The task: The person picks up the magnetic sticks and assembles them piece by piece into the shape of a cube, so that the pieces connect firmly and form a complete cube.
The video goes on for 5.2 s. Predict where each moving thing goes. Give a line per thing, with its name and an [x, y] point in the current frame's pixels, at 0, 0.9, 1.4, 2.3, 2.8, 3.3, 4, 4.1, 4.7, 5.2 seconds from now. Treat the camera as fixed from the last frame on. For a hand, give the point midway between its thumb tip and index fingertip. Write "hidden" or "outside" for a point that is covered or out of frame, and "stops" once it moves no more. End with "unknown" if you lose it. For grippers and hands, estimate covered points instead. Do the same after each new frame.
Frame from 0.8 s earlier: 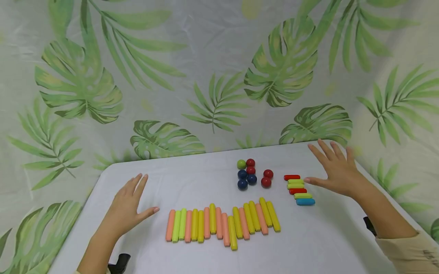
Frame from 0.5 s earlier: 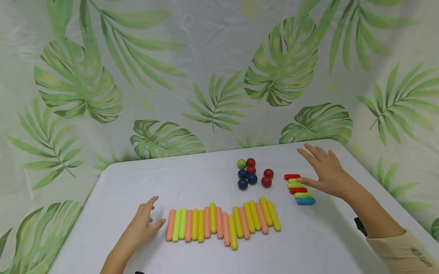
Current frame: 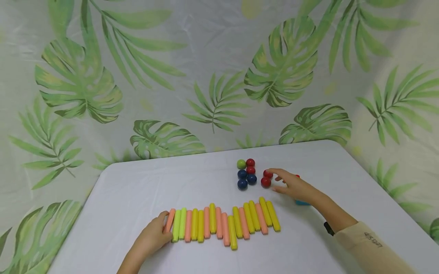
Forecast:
pink magnetic stick: [169, 223] [184, 197] [207, 206] [216, 208] [210, 205] [197, 215] [203, 224] [203, 225] [201, 229] [198, 226]
red magnetic ball: [265, 182] [252, 179] [233, 190] [224, 194] [210, 188] [200, 191] [209, 200] [210, 201] [200, 203] [194, 199]
yellow magnetic stick: [274, 216] [274, 216] [274, 216] [274, 216] [272, 216] [274, 209] [237, 202] [234, 204] [223, 200] [217, 194]
left hand: [173, 222] [186, 198] [209, 207] [224, 202] [212, 191] [206, 187] [215, 195] [215, 196] [216, 199] [209, 195]
right hand: [272, 179] [255, 177] [239, 188] [244, 190] [271, 209] [273, 210] [243, 202] [240, 204] [240, 191] [265, 171]

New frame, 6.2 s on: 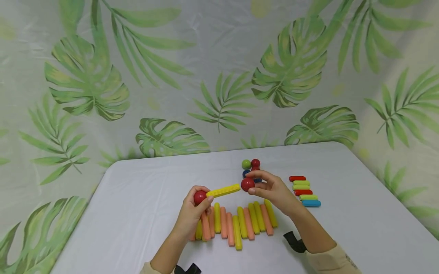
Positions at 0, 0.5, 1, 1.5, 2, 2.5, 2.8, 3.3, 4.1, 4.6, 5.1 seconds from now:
pink magnetic stick: [205, 224] [208, 236] [208, 233] [208, 227] [207, 226] [208, 223] [207, 207] [207, 187] [213, 185] [216, 188] [219, 195]
red magnetic ball: [200, 198] [201, 211] [201, 208] [195, 204] [195, 203] [196, 201] [194, 189] [196, 179] [199, 189] [200, 191] [200, 194]
yellow magnetic stick: [224, 191] [223, 197] [220, 193] [215, 189] [215, 188] [213, 185] [207, 169] [201, 158] [204, 175] [206, 178] [205, 179]
red magnetic ball: [248, 184] [243, 185] [239, 181] [233, 173] [232, 173] [229, 169] [217, 155] [207, 145] [208, 164] [207, 168] [208, 168]
yellow magnetic stick: [271, 214] [271, 214] [271, 214] [275, 216] [263, 189] [249, 179] [235, 162] [222, 152] [222, 164] [222, 167] [223, 169]
left hand: [214, 193] [215, 199] [216, 198] [213, 194] [213, 192] [211, 189] [205, 176] [201, 164] [206, 177] [215, 190] [215, 193]
right hand: [250, 182] [248, 183] [260, 183] [272, 213] [263, 188] [251, 177] [242, 161] [231, 154] [231, 163] stops

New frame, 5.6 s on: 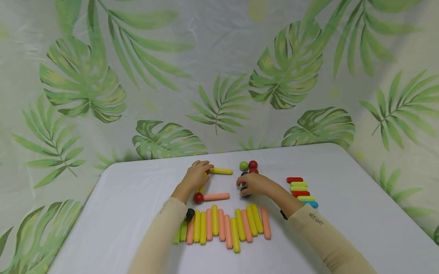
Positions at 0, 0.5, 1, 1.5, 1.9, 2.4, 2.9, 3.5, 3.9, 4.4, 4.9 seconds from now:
dark blue magnetic ball: [244, 189] [236, 178] [234, 169] stops
dark blue magnetic ball: [244, 174] [244, 174] [244, 174] [244, 174] [246, 177] [240, 182] [237, 193] [238, 196] stops
pink magnetic stick: [266, 224] [266, 224] [266, 224] [266, 224] [266, 224] [266, 224] [266, 224] [267, 221] [254, 190] [239, 178] [238, 182]
left hand: [214, 171] [214, 173] [214, 172] [215, 171] [225, 194] [226, 195] stops
right hand: [241, 190] [236, 177] [235, 167] [242, 168] [247, 175] [242, 181] [243, 188] [263, 213] [254, 183] [241, 172] [239, 179]

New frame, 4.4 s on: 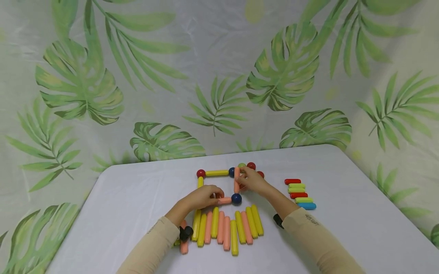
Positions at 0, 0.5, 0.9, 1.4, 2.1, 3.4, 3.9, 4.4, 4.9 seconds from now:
red magnetic ball: [197, 206] [197, 206] [197, 206] [201, 203] [203, 201] [205, 205] [208, 204] stops
yellow magnetic stick: [196, 225] [196, 225] [196, 225] [196, 225] [196, 225] [196, 217] [192, 215] [187, 196] [207, 177]
short light blue magnetic stick: [307, 205] [307, 205] [307, 205] [307, 205] hidden [305, 207] [294, 200] [244, 187] [236, 189]
left hand: [226, 199] [226, 199] [222, 194] [210, 188] [198, 212] [202, 214] [199, 210] [188, 189] [207, 173]
right hand: [239, 173] [237, 181] [238, 175] [238, 173] [257, 176] [305, 208] [295, 201] [247, 188] [238, 190]

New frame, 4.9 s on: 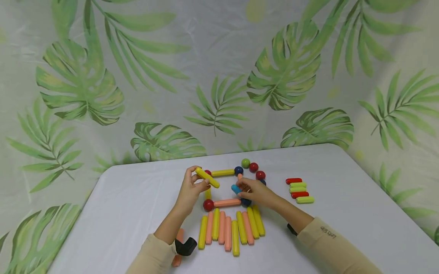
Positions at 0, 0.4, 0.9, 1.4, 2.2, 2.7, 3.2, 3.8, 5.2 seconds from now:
yellow magnetic stick: [207, 177] [221, 180] [220, 179] [220, 180] [220, 183] stops
pink magnetic stick: [209, 228] [209, 228] [209, 228] [209, 228] [209, 228] [209, 228] [207, 225] [208, 221] [208, 193]
dark blue magnetic ball: [262, 183] [262, 183] [262, 183] [262, 183] [262, 183] [261, 183] [261, 184] [262, 185] [211, 178]
left hand: [208, 173] [220, 175] [218, 170] [214, 174] [216, 178] [211, 192] [213, 209] [214, 211] [215, 196]
right hand: [239, 190] [238, 191] [238, 191] [237, 191] [237, 192] [245, 182] [262, 184] [263, 185] [216, 177]

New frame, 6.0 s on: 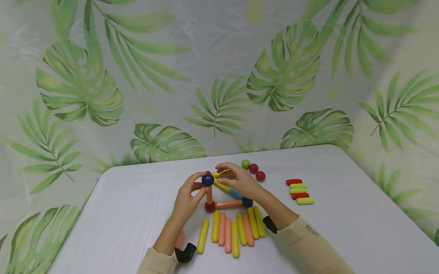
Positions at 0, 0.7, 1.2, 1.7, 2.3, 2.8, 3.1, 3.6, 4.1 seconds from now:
yellow magnetic stick: [260, 221] [260, 221] [260, 222] [256, 201] [228, 178] stops
red magnetic ball: [260, 176] [261, 175] [259, 178] [259, 178] [259, 178] [259, 178] [259, 178] [260, 182] [248, 174]
left hand: [211, 180] [210, 179] [211, 179] [211, 179] [211, 179] [220, 179] stops
right hand: [221, 173] [260, 173] [256, 211] [252, 200] [229, 178] [231, 176] [249, 165] [260, 181] [251, 173]

